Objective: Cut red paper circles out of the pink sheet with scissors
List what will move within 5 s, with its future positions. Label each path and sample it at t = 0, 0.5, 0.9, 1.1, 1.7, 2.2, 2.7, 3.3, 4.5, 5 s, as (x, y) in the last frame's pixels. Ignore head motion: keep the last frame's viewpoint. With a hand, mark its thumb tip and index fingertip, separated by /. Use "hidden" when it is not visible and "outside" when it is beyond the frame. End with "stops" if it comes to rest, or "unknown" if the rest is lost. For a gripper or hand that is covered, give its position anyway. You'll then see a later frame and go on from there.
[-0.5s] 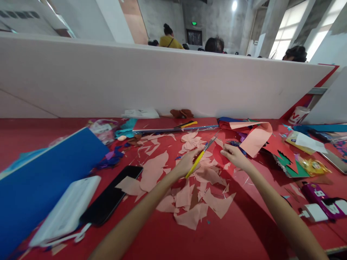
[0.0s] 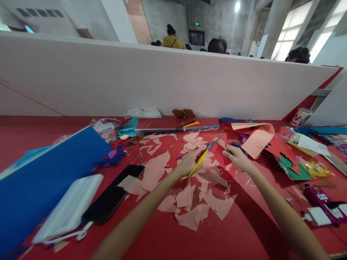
yellow and red handled scissors: (204, 153) (203, 153) (199, 158) (199, 163) (199, 174) (199, 174) (199, 174) (199, 174) (198, 168) (197, 167)
red paper circle: (222, 144) (222, 145) (221, 148) (219, 149) (210, 156) (211, 159) (214, 159) (216, 162) (217, 163) (215, 167)
left hand: (201, 164)/(209, 152) (200, 163)/(204, 155) (199, 161)/(193, 161) (199, 164)/(192, 165) (210, 158)/(205, 162) (207, 157)/(205, 159) (209, 157)/(204, 163) (212, 160)/(207, 168) (198, 162)/(198, 163) (195, 172)/(190, 165)
right hand: (223, 152)/(231, 155) (223, 152)/(231, 156) (223, 154)/(230, 157) (221, 155)/(229, 158) (213, 159)/(220, 161) (212, 162)/(212, 162) (212, 160)/(211, 165) (214, 163)/(212, 167) (217, 163)/(220, 171) (219, 169)/(218, 172)

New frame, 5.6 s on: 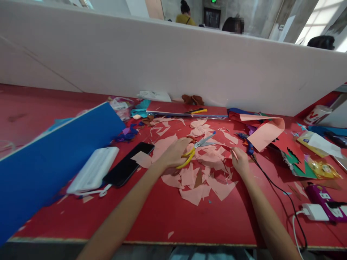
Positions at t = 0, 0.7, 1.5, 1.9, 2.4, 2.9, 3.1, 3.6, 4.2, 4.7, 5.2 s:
yellow and red handled scissors: (194, 149) (197, 155) stops
left hand: (191, 153)/(194, 142) (189, 158)/(197, 145) (189, 157)/(196, 149) (190, 157)/(196, 151) (188, 158)/(196, 151) (193, 159)/(200, 150) (194, 160)/(200, 150) (195, 160)/(200, 151) (196, 160)/(201, 152) (196, 159)/(200, 153) (194, 159)/(199, 149)
right hand: (232, 153)/(227, 152) (228, 155)/(224, 156) (227, 156)/(223, 157) (228, 155)/(224, 157) (227, 153)/(226, 159) (225, 152)/(224, 158) (224, 152)/(223, 159) (225, 152)/(224, 159) (225, 151)/(224, 160) (226, 151)/(224, 156) (223, 155)/(223, 160)

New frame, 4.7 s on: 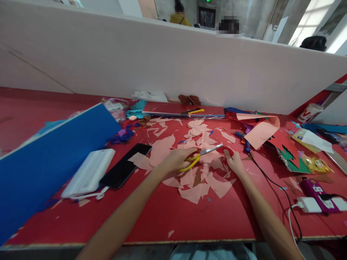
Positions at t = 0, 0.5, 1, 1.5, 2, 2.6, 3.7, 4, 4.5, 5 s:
red paper circle: (226, 151) (219, 152) (218, 155) (220, 154) stops
right hand: (224, 149)/(222, 155) (221, 153)/(220, 159) (221, 156)/(220, 159) (220, 155)/(221, 161) (219, 153)/(218, 159) (220, 152)/(222, 161) (221, 152)/(223, 159) (218, 155)/(223, 163) stops

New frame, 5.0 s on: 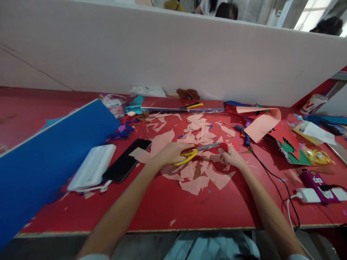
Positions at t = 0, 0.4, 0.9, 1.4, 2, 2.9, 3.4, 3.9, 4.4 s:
yellow and red handled scissors: (195, 151) (196, 151) (196, 151) (195, 147) (192, 149) (188, 146) stops
red paper circle: (221, 148) (220, 148) (221, 148) (223, 146) (221, 147) (214, 148) (205, 139) (207, 148) (207, 148)
left hand: (192, 155)/(196, 149) (193, 154)/(196, 149) (192, 155)/(196, 149) (192, 150)/(193, 145) (187, 142)/(187, 144) (203, 152)/(199, 160) (199, 146)/(201, 149) (212, 161)/(209, 166) (200, 154)/(202, 150)
right hand: (218, 149)/(222, 157) (218, 149)/(222, 156) (218, 149)/(222, 157) (220, 146)/(224, 154) (218, 147)/(221, 157) (213, 153)/(219, 163) (215, 154)/(218, 161) (211, 159)/(213, 164) (223, 148)/(229, 154)

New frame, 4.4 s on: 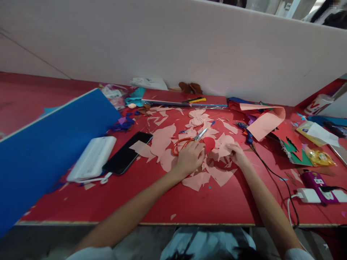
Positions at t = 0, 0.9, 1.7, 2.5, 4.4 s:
yellow and red handled scissors: (192, 141) (201, 137) (219, 163) (210, 135) (214, 129)
small pink paper cutout: (224, 146) (232, 147) (252, 140) (244, 137) (245, 137)
left hand: (202, 150)/(204, 146) (194, 143)/(192, 135) (211, 170)/(214, 167) (205, 139)/(208, 139) (213, 131)/(213, 130)
right hand: (225, 145)/(231, 151) (232, 143)/(235, 149) (256, 133)/(255, 144) (247, 134)/(248, 143) (248, 133)/(249, 143)

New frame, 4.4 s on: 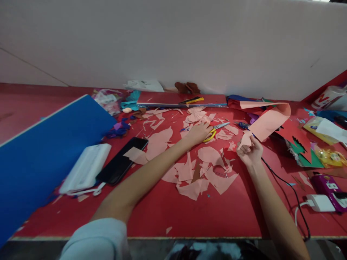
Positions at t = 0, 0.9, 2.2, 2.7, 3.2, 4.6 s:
red paper circle: hidden hidden (218, 125) (211, 126) stops
small pink paper cutout: (246, 139) (249, 139) (249, 140) (246, 141) (245, 142) (220, 145)
rounded pink paper piece: (209, 155) (209, 155) (209, 155) (209, 155) (209, 155) (204, 161)
left hand: (212, 133)/(212, 131) (230, 162)/(230, 149) (217, 132)/(215, 133) (229, 150)/(229, 149) (222, 142)/(224, 141) (217, 151)/(213, 150)
right hand: (250, 135)/(251, 146) (253, 134)/(254, 145) (251, 137)/(252, 146) (249, 138)/(251, 147) (248, 137)/(250, 147) (218, 151)/(218, 151)

